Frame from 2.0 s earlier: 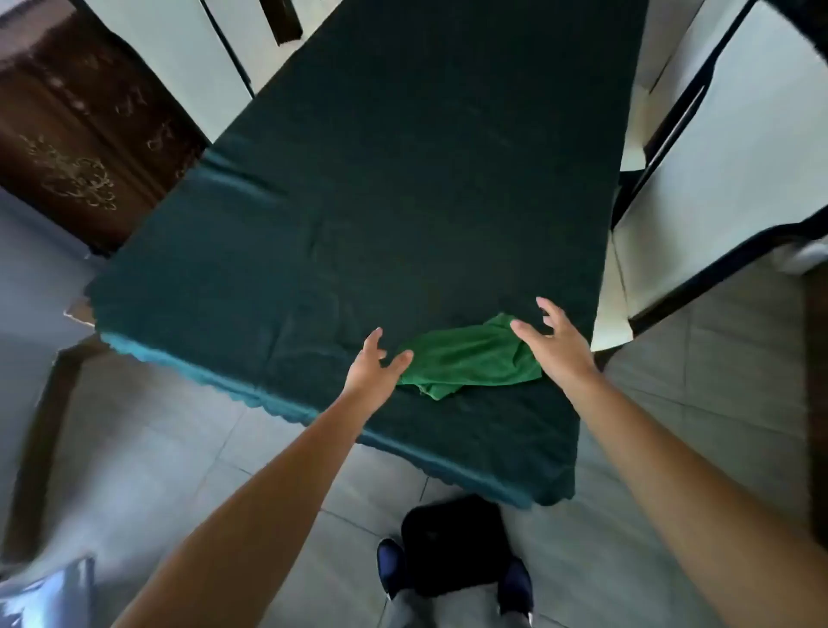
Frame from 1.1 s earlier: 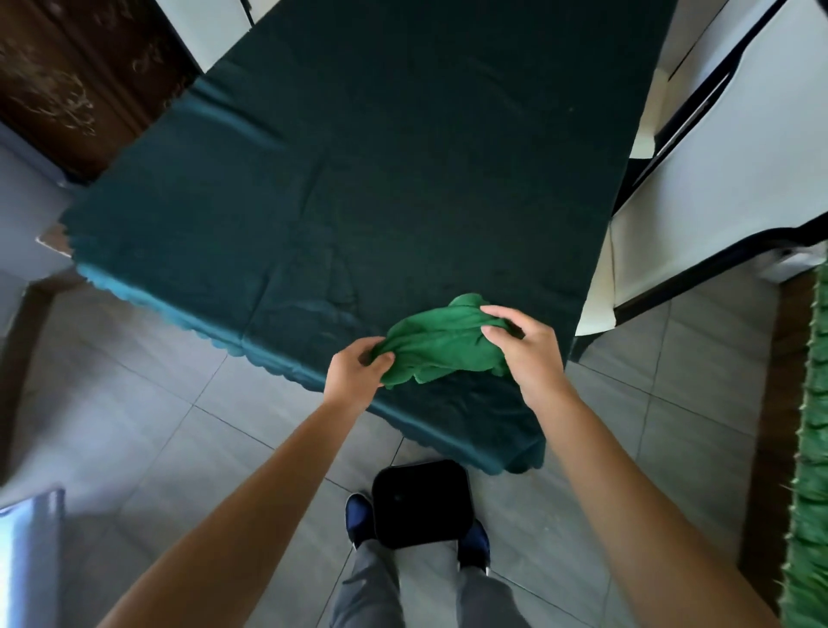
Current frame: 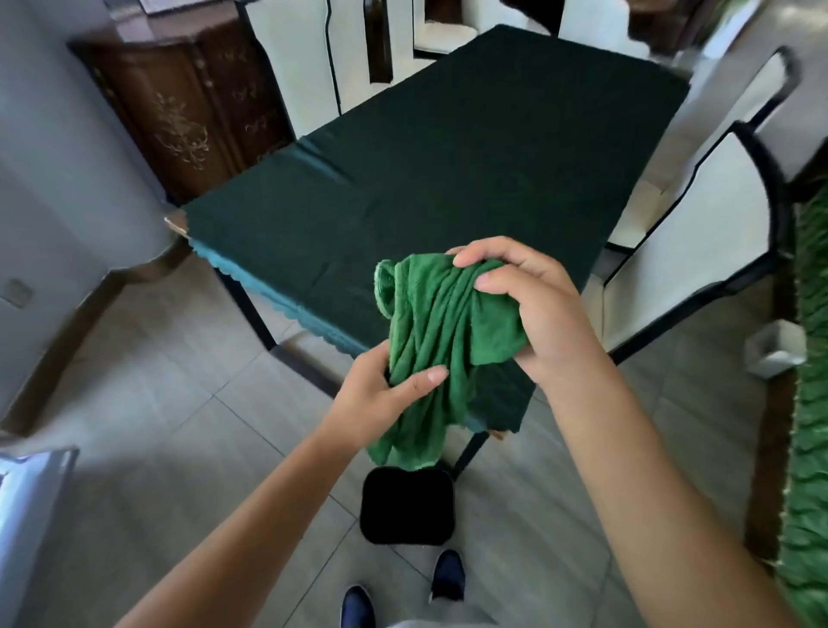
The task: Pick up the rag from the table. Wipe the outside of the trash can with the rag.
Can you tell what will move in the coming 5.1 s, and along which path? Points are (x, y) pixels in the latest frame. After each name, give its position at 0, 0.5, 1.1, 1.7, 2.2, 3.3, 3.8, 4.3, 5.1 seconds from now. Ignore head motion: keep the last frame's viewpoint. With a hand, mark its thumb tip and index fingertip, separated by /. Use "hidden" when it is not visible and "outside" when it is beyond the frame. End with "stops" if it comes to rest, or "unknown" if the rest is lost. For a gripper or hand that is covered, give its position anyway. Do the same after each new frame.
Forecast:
green rag: (433, 343) (392, 466) (408, 528) (451, 616) (344, 586) (382, 532) (394, 535) (432, 542) (441, 538)
black trash can: (408, 505) (408, 505) (408, 505) (408, 505) (408, 505) (408, 505) (408, 505) (395, 512) (391, 522)
left hand: (440, 371)/(436, 351) (359, 467)/(383, 455) (398, 504)/(421, 479) (431, 626)/(414, 519) (337, 572)/(349, 544) (380, 509)/(384, 502) (386, 506)/(393, 502) (405, 556)/(412, 529) (388, 527)/(385, 526)
right hand: (476, 286)/(459, 270) (458, 382)/(439, 367) (425, 510)/(450, 435) (471, 572)/(464, 543) (351, 582)/(385, 524) (385, 515)/(392, 494) (382, 528)/(392, 496) (431, 529)/(444, 511) (447, 525)/(454, 512)

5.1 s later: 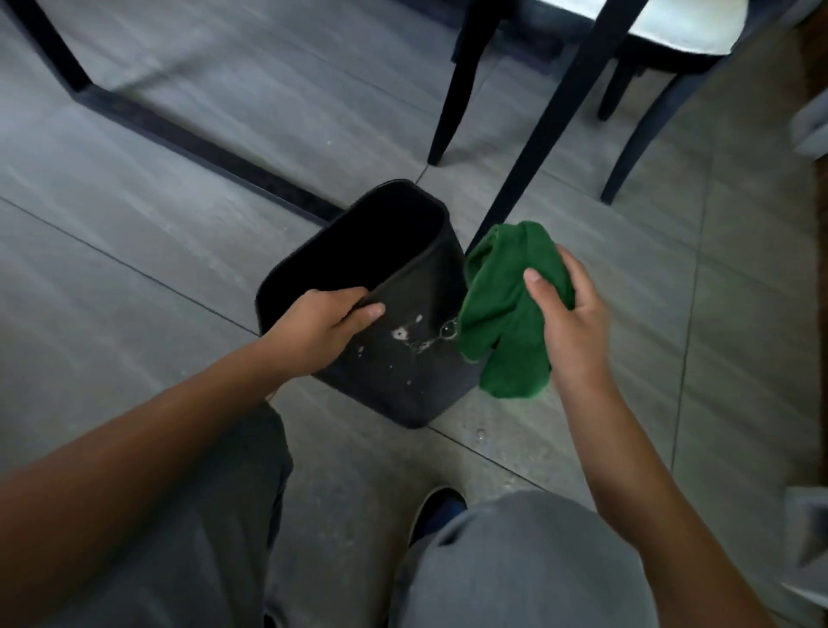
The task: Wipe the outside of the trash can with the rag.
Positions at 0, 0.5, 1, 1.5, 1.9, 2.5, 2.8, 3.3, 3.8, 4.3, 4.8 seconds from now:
green rag: (511, 308) (479, 355) (407, 336) (385, 328) (455, 343) (379, 358) (483, 366) (449, 357) (469, 346) (398, 353) (412, 307)
black trash can: (382, 308) (394, 358) (403, 343) (400, 343) (397, 341) (411, 332) (399, 338) (391, 335) (388, 333) (403, 329) (390, 334)
left hand: (381, 304)/(369, 315) (380, 297)/(363, 321) (367, 276)/(356, 315) (362, 276)/(356, 315) (361, 273)/(366, 305) (366, 276)/(359, 313) (364, 273)/(372, 297) (361, 273)/(365, 302) (363, 272)/(358, 304) (357, 267)/(349, 308) (354, 266)/(346, 311)
right hand: (530, 273)/(545, 243) (485, 310)/(512, 289) (384, 349)/(394, 319) (382, 327)/(397, 305) (451, 331)/(470, 319) (372, 351)/(386, 322) (490, 345)/(507, 340) (462, 325)/(462, 316) (467, 328)/(483, 300) (392, 376)/(384, 342) (403, 279)/(401, 251)

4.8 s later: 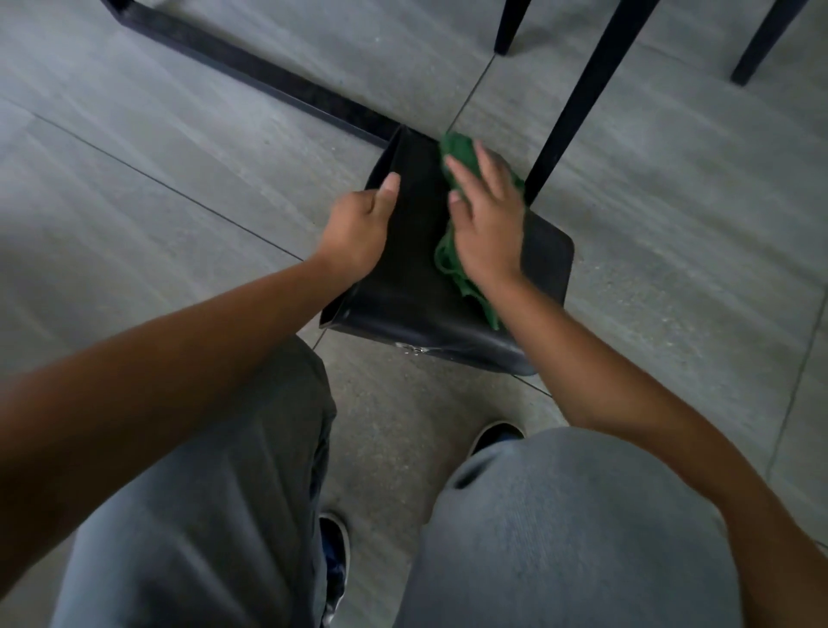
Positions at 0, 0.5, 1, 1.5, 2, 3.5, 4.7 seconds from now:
green rag: (466, 227) (539, 297) (535, 295) (535, 302) (559, 300) (552, 296) (486, 235)
black trash can: (440, 259) (442, 253) (446, 242) (448, 236) (427, 251) (440, 249) (445, 247)
left hand: (395, 177)/(388, 232) (399, 172)/(407, 207) (415, 262)/(439, 187) (391, 266)/(426, 188) (410, 190)/(423, 112) (396, 174)/(384, 124) (402, 150)/(398, 118)
right hand: (455, 192)/(452, 157) (553, 294)/(550, 263) (564, 262)/(566, 238) (547, 278)/(566, 250) (571, 278)/(584, 249) (602, 251)/(582, 236) (482, 214)/(488, 176)

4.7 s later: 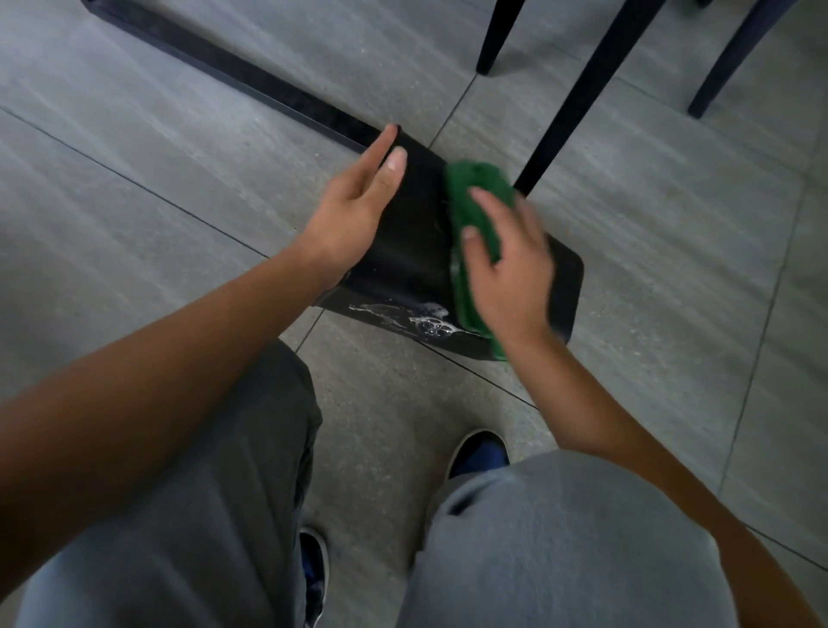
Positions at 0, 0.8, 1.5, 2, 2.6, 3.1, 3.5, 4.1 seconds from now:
green rag: (476, 246) (523, 281) (456, 267) (429, 268) (551, 290) (542, 278) (411, 265) (421, 248)
black trash can: (437, 256) (433, 259) (425, 263) (443, 266) (441, 276) (430, 273) (445, 270) (445, 260)
left hand: (399, 160)/(393, 129) (396, 180)/(385, 136) (375, 188)/(365, 145) (387, 192)/(381, 144) (396, 202)/(395, 155) (390, 185)/(392, 144) (372, 189)/(376, 158) (371, 184)/(372, 157)
right hand: (473, 225)/(479, 189) (541, 250)/(554, 221) (473, 256)/(468, 214) (440, 272)/(431, 231) (579, 268)/(579, 254) (552, 262)/(586, 242) (421, 288)/(424, 235) (434, 270)/(429, 225)

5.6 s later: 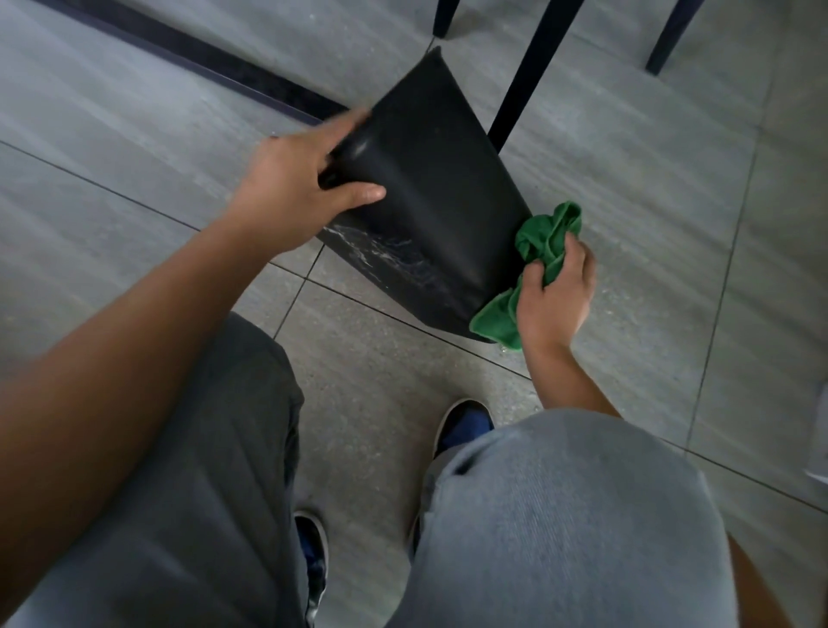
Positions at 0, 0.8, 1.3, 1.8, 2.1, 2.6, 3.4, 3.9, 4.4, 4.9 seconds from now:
green rag: (530, 269) (521, 283) (510, 244) (552, 216) (498, 274) (499, 278) (374, 176) (395, 201) (422, 232) (471, 268)
black trash can: (424, 207) (390, 211) (393, 251) (401, 260) (385, 265) (384, 262) (391, 246) (394, 247) (377, 254) (374, 252)
left hand: (378, 184)/(376, 115) (395, 174)/(400, 116) (378, 174)/(383, 156) (382, 181)/(389, 166) (375, 180)/(380, 168) (391, 165)/(390, 144) (352, 125)/(377, 145) (359, 147)/(366, 145) (348, 145)/(358, 155) (347, 147)/(355, 149)
right hand: (538, 265)/(563, 238) (531, 255)/(558, 238) (507, 228)/(553, 200) (524, 247)/(563, 188) (516, 235)/(535, 232) (502, 234)/(513, 208) (354, 196)/(364, 127) (380, 202)/(386, 137) (413, 229)/(423, 178) (467, 239)/(485, 203)

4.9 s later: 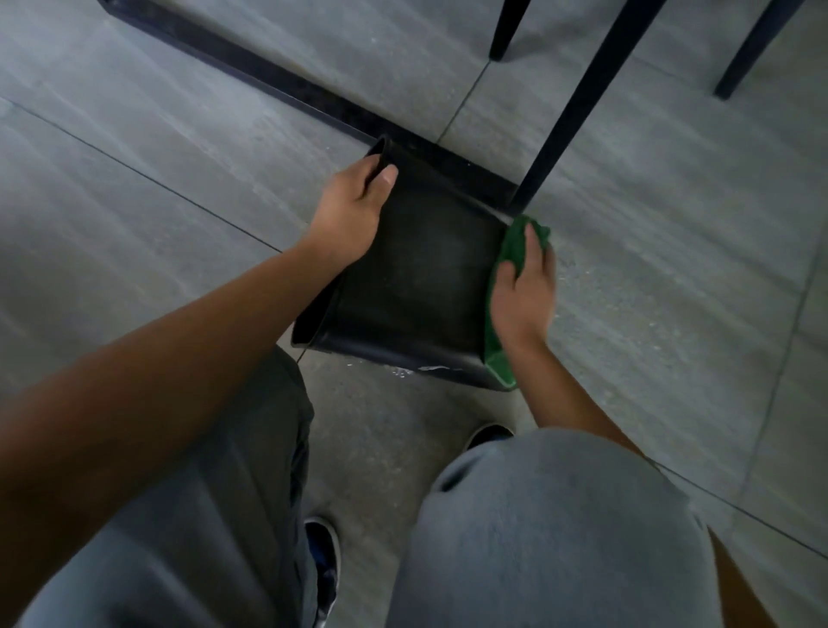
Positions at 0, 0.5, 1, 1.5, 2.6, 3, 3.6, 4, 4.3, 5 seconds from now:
green rag: (508, 291) (511, 273) (551, 299) (494, 258) (434, 275) (519, 304) (507, 309) (528, 311) (526, 306) (515, 293)
black trash can: (411, 269) (429, 279) (432, 282) (417, 272) (427, 274) (428, 276) (435, 282) (445, 272) (444, 267) (444, 208)
left hand: (394, 168)/(401, 169) (404, 179)/(414, 174) (408, 177)/(412, 173) (383, 169)/(398, 180) (390, 167)/(402, 184) (401, 166)/(405, 155) (387, 240)/(390, 225) (428, 288)/(448, 277) (424, 281)/(440, 268) (432, 248)/(465, 193)
right hand: (506, 263)/(528, 227) (532, 262)/(527, 261) (541, 278)/(573, 246) (480, 268)/(484, 229) (416, 290)/(419, 254) (508, 294)/(521, 269) (504, 286)/(524, 265) (530, 292)/(556, 275) (525, 290)/(551, 273) (522, 265)/(546, 244)

